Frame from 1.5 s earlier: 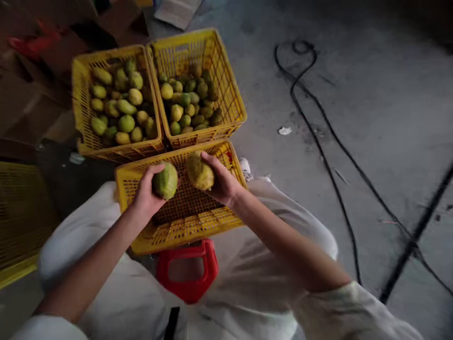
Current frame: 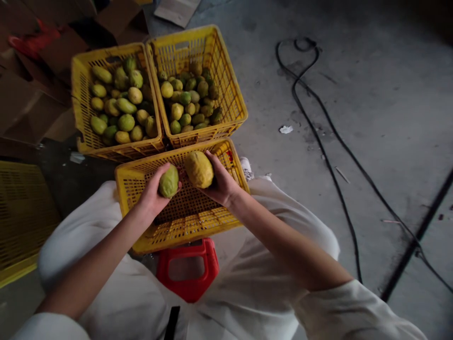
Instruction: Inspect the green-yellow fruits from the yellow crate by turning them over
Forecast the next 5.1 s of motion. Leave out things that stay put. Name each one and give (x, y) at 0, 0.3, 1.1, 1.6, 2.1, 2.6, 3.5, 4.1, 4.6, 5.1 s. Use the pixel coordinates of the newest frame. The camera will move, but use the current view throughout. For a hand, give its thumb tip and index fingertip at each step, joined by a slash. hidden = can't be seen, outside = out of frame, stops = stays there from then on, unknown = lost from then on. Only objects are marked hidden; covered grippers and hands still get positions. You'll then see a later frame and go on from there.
left hand: (170, 164)/(166, 163) (171, 165)/(170, 163) (177, 169)/(172, 167) (162, 171)/(168, 167) (165, 168)/(163, 169) (169, 168)/(172, 169) (164, 169)/(171, 168) (165, 165)/(167, 166) (162, 167)/(168, 165) (167, 166)/(168, 165)
right hand: (200, 147)/(188, 151) (196, 147)/(186, 150) (194, 155)/(185, 157) (205, 150)/(197, 153) (202, 146)/(190, 151) (200, 150)/(188, 148) (202, 147)/(192, 149) unknown

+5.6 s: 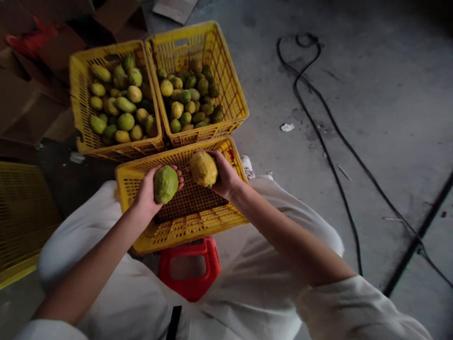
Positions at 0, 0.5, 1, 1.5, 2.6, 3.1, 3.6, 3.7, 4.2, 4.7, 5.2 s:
green fruit: (166, 184) (167, 183) (166, 180) (163, 180) (169, 177) (167, 180) (168, 178) (169, 178) (173, 177) (175, 182) (175, 181)
large yellow fruit: (203, 168) (202, 166) (204, 166) (202, 175) (202, 165) (201, 169) (194, 166) (197, 167) (197, 170) stops
left hand: (163, 167)/(171, 162) (168, 163)/(165, 163) (166, 162)/(167, 164) (158, 164)/(167, 161) (167, 161)/(171, 158) (164, 163)/(175, 162) (172, 163)/(170, 163) (173, 164)/(170, 162) (166, 164)/(173, 159) (176, 164)/(175, 164) (166, 167)/(174, 163)
right hand: (202, 143)/(191, 148) (200, 146)/(196, 149) (199, 144)/(195, 149) (194, 147)/(193, 162) (201, 143)/(192, 152) (194, 149)/(192, 156) (198, 144)/(187, 150) (196, 144)/(188, 152) (196, 149)/(186, 150) (190, 152)/(189, 156) (190, 156)/(191, 159)

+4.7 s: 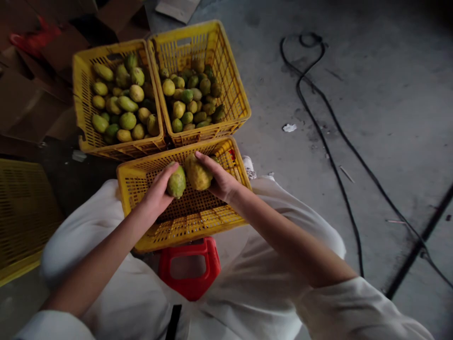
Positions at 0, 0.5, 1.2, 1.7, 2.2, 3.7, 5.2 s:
left hand: (178, 163)/(177, 163) (167, 166)/(175, 162) (175, 165)/(177, 165) (177, 164)/(175, 166) (170, 160)/(176, 159) (181, 163)/(175, 166) (174, 164)/(174, 165)
right hand: (191, 152)/(191, 156) (191, 156)/(192, 158) (193, 150)/(184, 154) (188, 154)/(181, 159) unknown

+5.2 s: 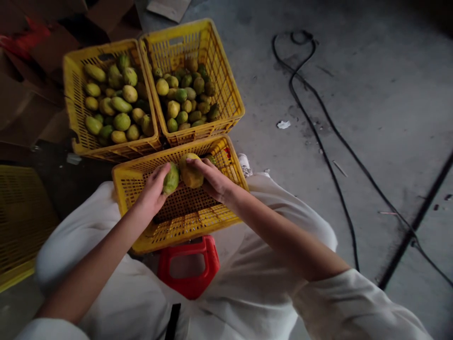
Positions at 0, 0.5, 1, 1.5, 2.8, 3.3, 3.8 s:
left hand: (170, 164)/(170, 165) (156, 156)/(166, 153) (173, 164)/(166, 163) (178, 165)/(172, 159) (162, 158)/(165, 158) (163, 165)/(160, 166) (163, 161)/(166, 163)

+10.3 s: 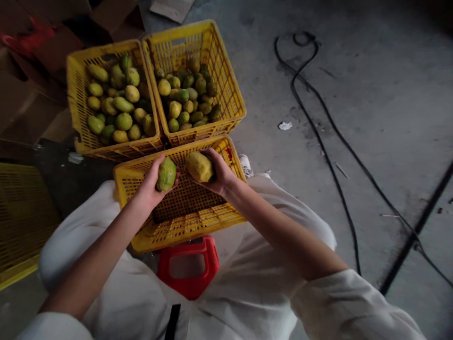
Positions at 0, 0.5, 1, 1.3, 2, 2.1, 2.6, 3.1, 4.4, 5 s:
left hand: (165, 155)/(170, 162) (159, 160)/(163, 161) (168, 160)/(167, 162) (164, 159)/(166, 160) (167, 161)/(168, 160) (167, 162)/(166, 160) (167, 158)/(170, 159) (176, 163)/(172, 164) (171, 159)/(175, 161) (170, 159)/(171, 160)
right hand: (197, 148)/(190, 151) (192, 151)/(185, 153) (180, 153)/(185, 156) (194, 139)/(185, 150) (196, 143)/(190, 153) (198, 140)/(190, 151) (196, 144)/(189, 151) (189, 150)/(188, 155) (195, 150)/(189, 153) (195, 146)/(187, 147)

